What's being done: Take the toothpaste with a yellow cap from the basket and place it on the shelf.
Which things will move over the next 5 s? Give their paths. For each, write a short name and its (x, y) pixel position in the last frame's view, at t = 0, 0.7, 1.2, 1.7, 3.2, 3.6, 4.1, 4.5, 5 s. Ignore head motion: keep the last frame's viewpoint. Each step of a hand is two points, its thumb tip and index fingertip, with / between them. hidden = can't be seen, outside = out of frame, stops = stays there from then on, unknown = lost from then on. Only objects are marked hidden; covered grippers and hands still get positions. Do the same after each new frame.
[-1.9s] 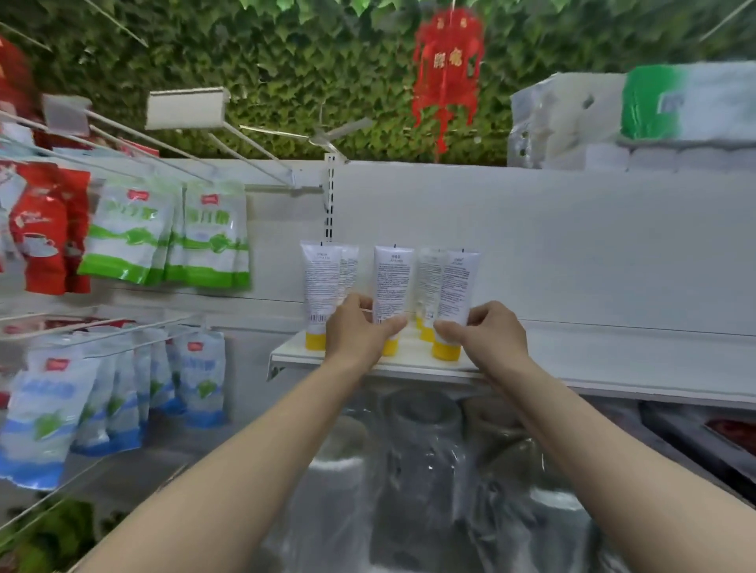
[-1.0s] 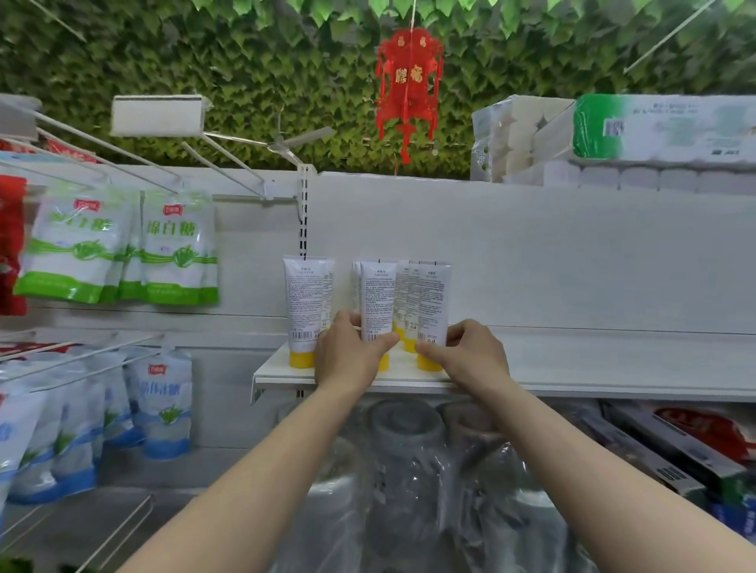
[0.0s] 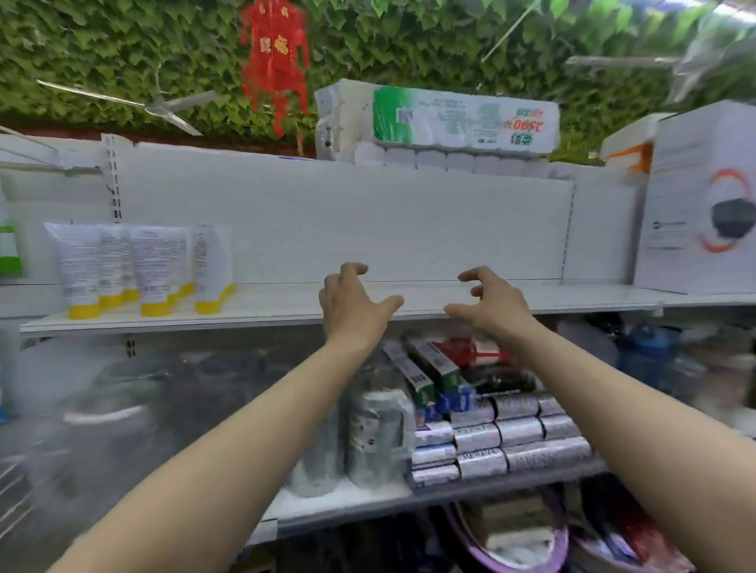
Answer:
white toothpaste tube with yellow cap: hidden hidden hidden hidden outside outside outside (498, 469) (388, 302)
white toothpaste tube with yellow cap: hidden hidden hidden hidden outside outside outside (543, 438) (427, 272)
left hand: (400, 294)/(366, 267) (714, 448)/(683, 405) (751, 544)/(708, 512) outside outside outside outside (516, 474)/(500, 459) (400, 309)/(399, 308)
right hand: (445, 306)/(460, 277) outside/(752, 423) outside outside outside outside outside (555, 476)/(525, 452) (421, 298)/(407, 286)

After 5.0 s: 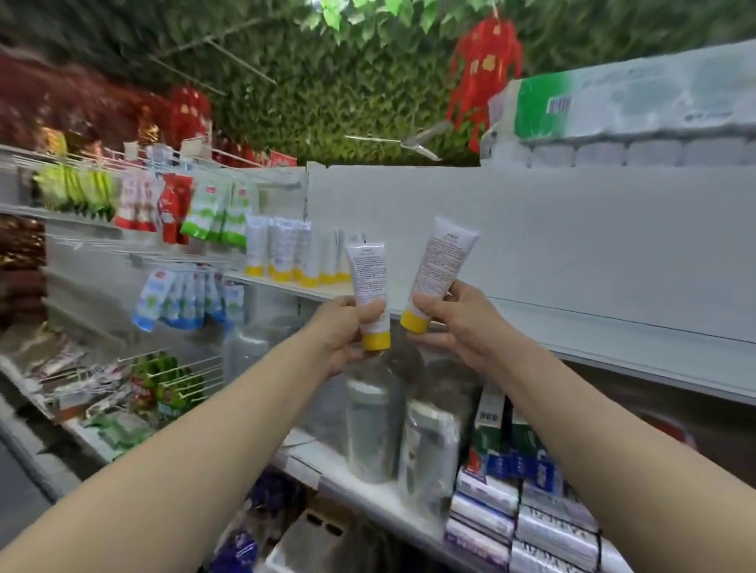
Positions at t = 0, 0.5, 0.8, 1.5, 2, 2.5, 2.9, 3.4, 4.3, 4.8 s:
white toothpaste tube with yellow cap: (371, 294) (370, 250) (380, 251) (386, 255) stops
white toothpaste tube with yellow cap: (436, 274) (422, 254) (428, 255) (423, 261) stops
left hand: (386, 305)/(386, 303) (379, 256)/(370, 254) (383, 257)/(375, 254) (388, 260)/(381, 260) (388, 264)/(380, 263) (390, 269)/(379, 266) (392, 270)/(378, 270) (392, 269)/(380, 269) (392, 269)/(380, 269) (390, 263)/(366, 263)
right hand: (412, 299)/(413, 286) (401, 272)/(413, 262) (405, 268)/(423, 263) (407, 271)/(421, 269) (399, 273)/(413, 273) (401, 279)/(414, 282) (403, 279)/(417, 282) (404, 280)/(419, 281) (407, 282)/(421, 282) (408, 267)/(426, 272)

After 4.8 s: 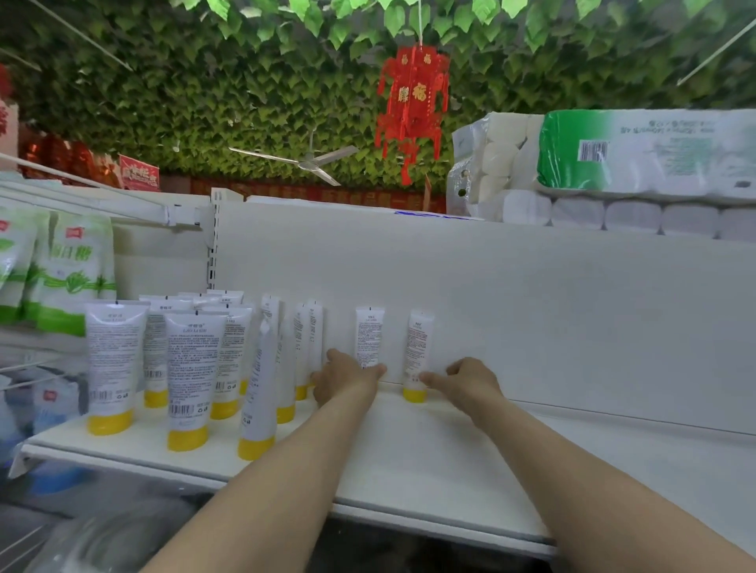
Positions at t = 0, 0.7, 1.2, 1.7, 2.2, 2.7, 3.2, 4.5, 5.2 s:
left hand: (383, 363)/(338, 360) (501, 424)/(451, 363) outside unknown
right hand: (418, 372)/(445, 377) (565, 455)/(573, 397) outside unknown

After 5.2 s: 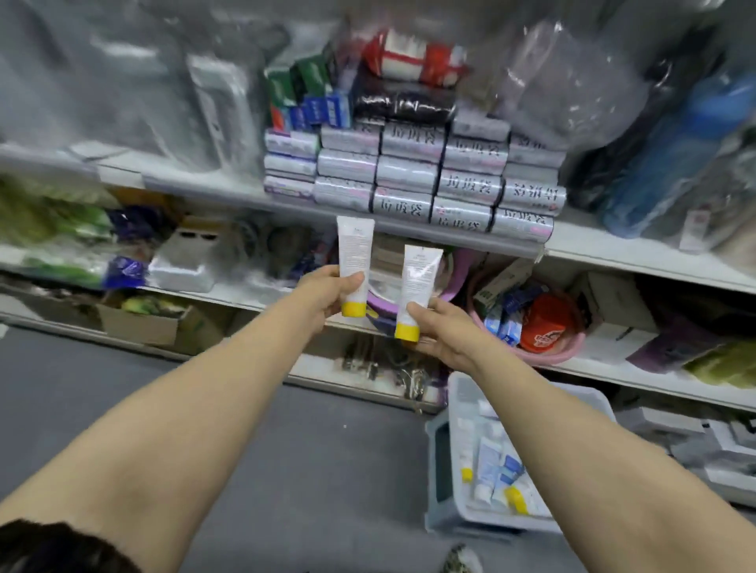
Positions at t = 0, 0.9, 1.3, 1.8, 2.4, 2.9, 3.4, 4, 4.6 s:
white toothpaste tube with yellow cap: (354, 266) outside outside outside outside outside outside outside outside
white toothpaste tube with yellow cap: (416, 292) outside outside outside outside outside stops
left hand: (363, 280)/(361, 274) outside outside outside outside outside outside outside outside
right hand: (406, 309)/(406, 306) outside outside outside outside outside outside stops

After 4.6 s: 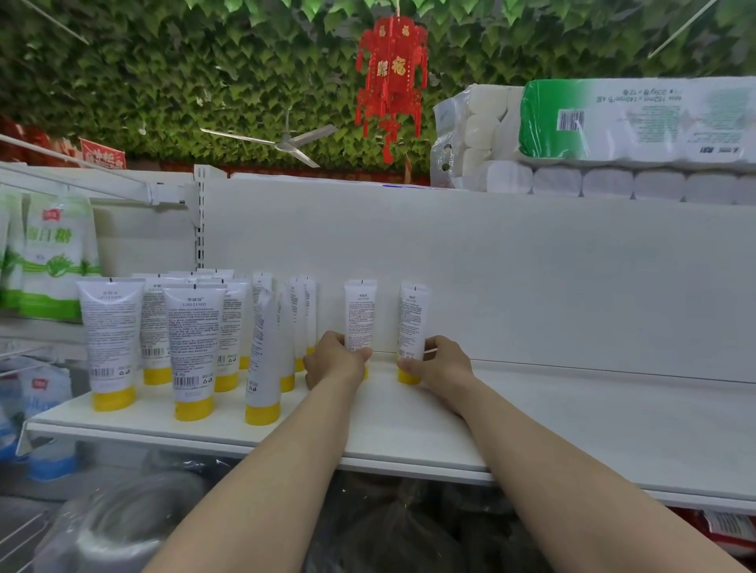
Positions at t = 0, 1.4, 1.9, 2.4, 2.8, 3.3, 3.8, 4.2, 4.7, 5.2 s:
left hand: (367, 344)/(348, 343) (643, 386)/(573, 337) outside outside outside outside outside unknown
right hand: (398, 363)/(416, 351) (707, 408)/(719, 363) outside outside outside unknown

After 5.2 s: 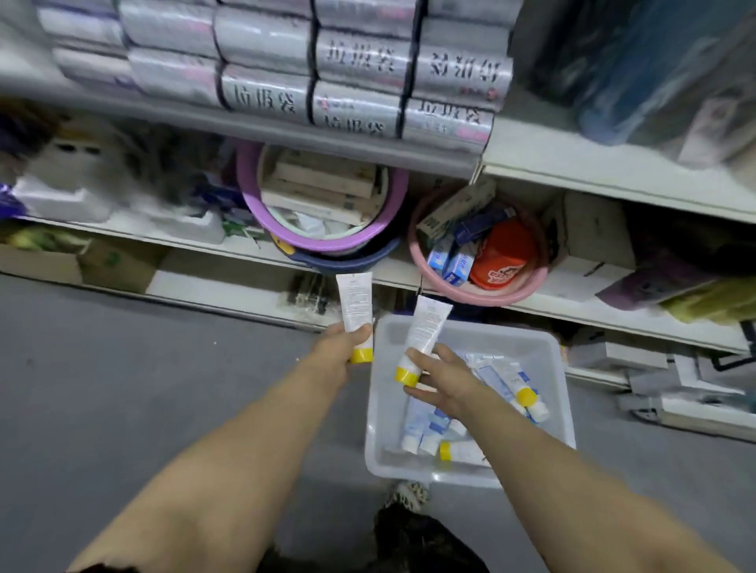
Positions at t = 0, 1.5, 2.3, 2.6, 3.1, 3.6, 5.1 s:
white toothpaste tube with yellow cap: (358, 315) hidden outside outside outside outside hidden
white toothpaste tube with yellow cap: (421, 340) hidden outside outside outside outside hidden

